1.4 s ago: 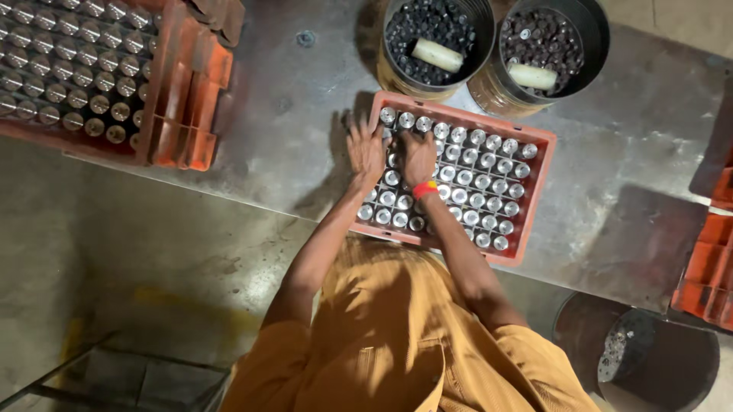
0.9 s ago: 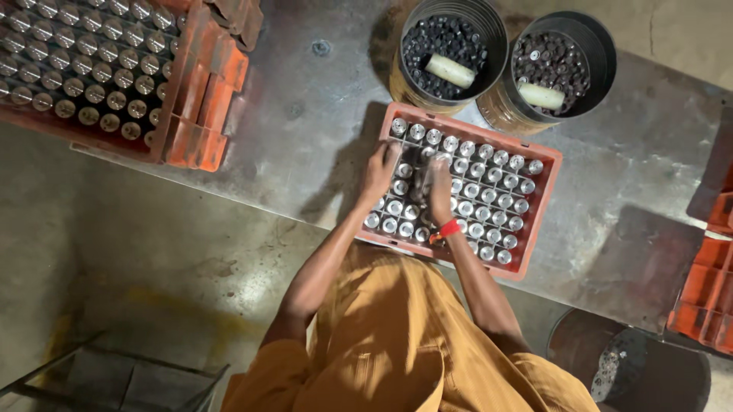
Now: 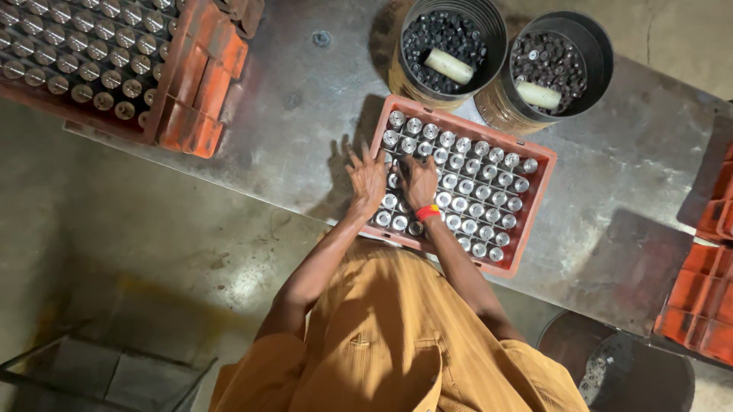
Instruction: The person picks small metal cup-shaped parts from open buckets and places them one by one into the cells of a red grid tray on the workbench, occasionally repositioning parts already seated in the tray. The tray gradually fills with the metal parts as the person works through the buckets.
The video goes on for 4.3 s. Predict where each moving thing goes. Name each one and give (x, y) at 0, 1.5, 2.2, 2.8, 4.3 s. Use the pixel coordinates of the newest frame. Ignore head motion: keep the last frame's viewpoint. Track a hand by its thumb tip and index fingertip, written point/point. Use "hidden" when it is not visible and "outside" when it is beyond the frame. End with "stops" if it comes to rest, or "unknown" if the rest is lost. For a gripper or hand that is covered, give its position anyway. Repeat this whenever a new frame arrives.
left hand: (389, 164)/(379, 150) (382, 180)/(372, 173) (375, 204)/(369, 185) (384, 202)/(370, 185) (373, 222)/(382, 208)
right hand: (391, 163)/(400, 157) (433, 177)/(431, 169) (388, 211)/(391, 200) (404, 210)/(409, 202) (395, 216)/(395, 212)

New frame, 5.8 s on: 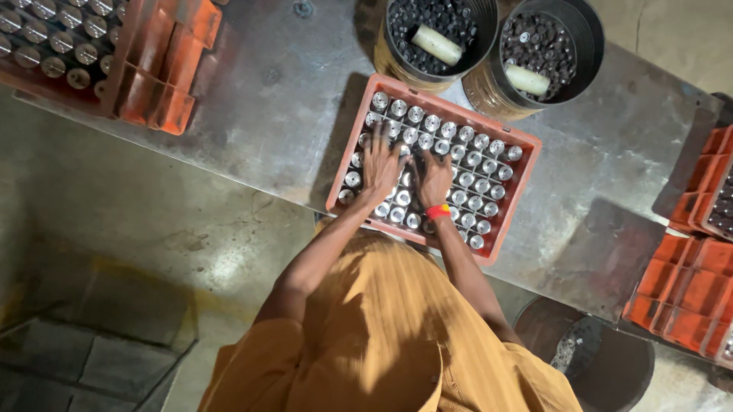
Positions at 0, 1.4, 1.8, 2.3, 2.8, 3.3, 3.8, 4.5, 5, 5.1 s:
left hand: (411, 156)/(401, 141) (375, 154)/(375, 149) (379, 196)/(392, 179) (391, 200)/(386, 187) (380, 213)/(390, 198) (376, 217)/(377, 212) (389, 220)/(386, 202) (448, 150)/(438, 131) (434, 144)/(431, 138) (423, 162)/(424, 150)
right hand: (409, 160)/(420, 150) (453, 177)/(449, 174) (419, 207)/(423, 190) (425, 206)/(426, 198) (403, 220)/(410, 203) (391, 220)/(395, 215) (417, 216)/(415, 211) (444, 151)/(460, 142) (474, 155)/(491, 146) (450, 166)/(472, 156)

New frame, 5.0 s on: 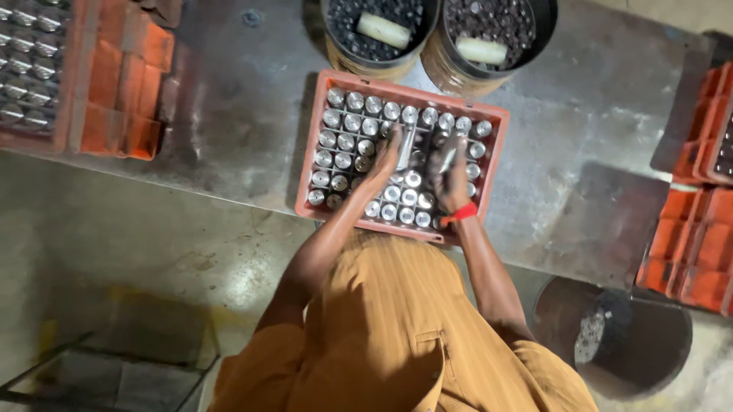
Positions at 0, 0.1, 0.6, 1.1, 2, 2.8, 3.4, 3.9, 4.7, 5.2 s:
left hand: (407, 131)/(404, 126) (400, 151)/(400, 138) (406, 160)/(397, 143) (406, 158)/(397, 149) (400, 172)/(396, 162) (401, 201)/(392, 186) (388, 216)/(402, 197) (394, 215)/(395, 212) (392, 218)/(401, 209) (435, 148)/(431, 135)
right hand: (447, 136)/(464, 124) (426, 151)/(446, 137) (410, 160)/(420, 155) (432, 167)/(437, 165) (483, 181)/(465, 169) (407, 206)/(414, 201) (416, 217)/(419, 202) (407, 223)/(410, 211) (423, 218)/(422, 207) (458, 152)/(462, 146)

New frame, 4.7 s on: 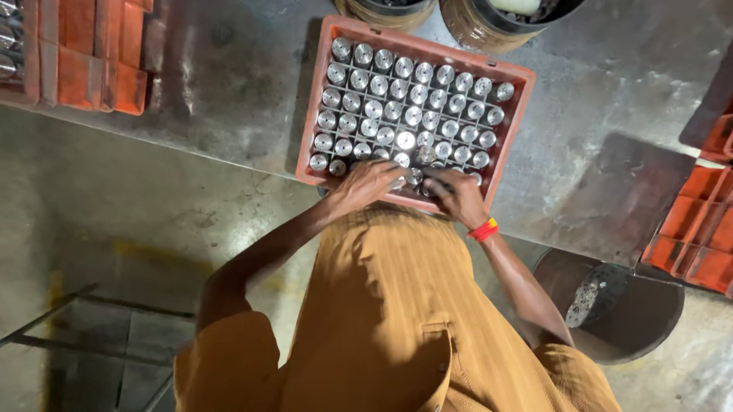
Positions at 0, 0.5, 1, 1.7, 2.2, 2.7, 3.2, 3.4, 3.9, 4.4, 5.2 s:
left hand: (396, 181)/(406, 172) (447, 106)/(443, 91) (449, 82)/(442, 76) (444, 131)/(434, 115) (451, 136)/(446, 120) (438, 158)/(432, 142) (441, 147)/(435, 129) (422, 166)/(439, 146) (431, 171)/(425, 156) (421, 188)/(428, 170) (419, 184)/(423, 180)
right hand: (429, 182)/(429, 171) (472, 112)/(477, 106) (532, 97)/(530, 88) (451, 134)/(460, 129) (476, 140)/(482, 132) (450, 159)/(459, 153) (476, 159)/(473, 155) (450, 173)/(461, 159) (454, 183)/(459, 174) (450, 194)/(459, 174) (446, 199)/(447, 185)

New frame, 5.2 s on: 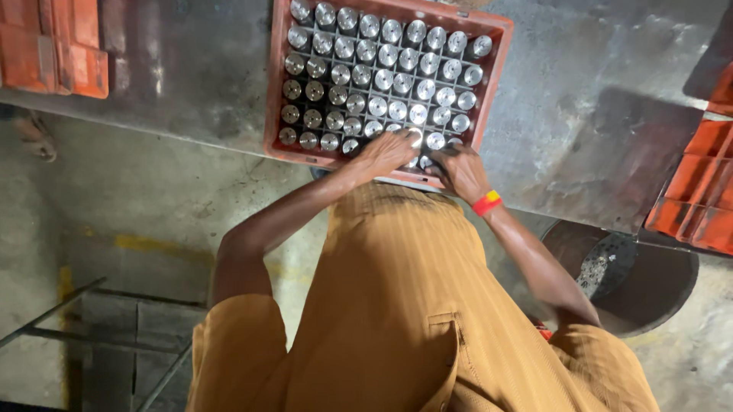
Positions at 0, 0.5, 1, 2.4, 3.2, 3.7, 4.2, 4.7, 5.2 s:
left hand: (405, 156)/(409, 152) (433, 144)/(427, 128) (420, 154)/(438, 145) (460, 122)/(462, 117) (479, 97)/(469, 78) (455, 107)/(460, 88) (480, 86)/(474, 66) (480, 44)/(484, 57) (452, 90)/(476, 64)
right hand: (430, 168)/(431, 155) (476, 140)/(472, 131) (453, 175)/(450, 165) (451, 170)/(453, 157) (464, 128)/(474, 114) (451, 143)/(468, 132) (462, 139)/(472, 124) (481, 145)/(488, 134) (474, 148)/(480, 136)

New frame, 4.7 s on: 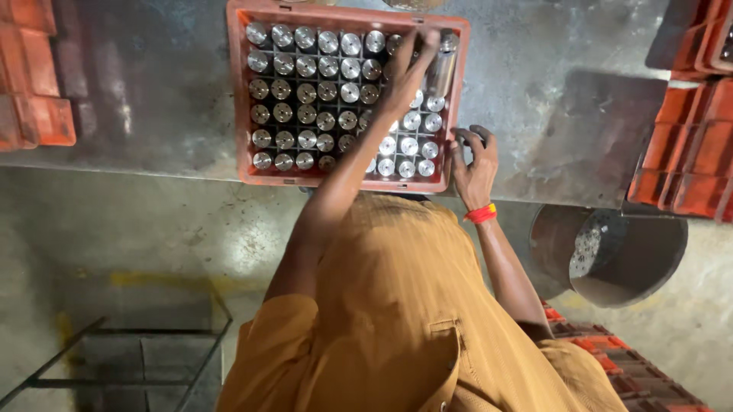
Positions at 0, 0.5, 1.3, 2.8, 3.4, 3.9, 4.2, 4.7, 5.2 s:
handful of small dark caps: hidden hidden hidden outside outside (337, 141) (319, 150) (287, 165) (255, 180)
left hand: (438, 44)/(445, 55) (420, 90)/(439, 63) (255, 133)/(230, 133) (263, 140)/(249, 129) (255, 137)/(241, 126) (323, 130)/(335, 127) (333, 125)/(345, 127) (330, 134)/(341, 134) (234, 170)/(247, 162)
right hand: (454, 141)/(459, 130) (448, 145)/(452, 132) (383, 38)/outside outside outside (373, 108)/(362, 109) (314, 138)/(316, 125) (320, 138)/(317, 134) (290, 162)/(282, 155)

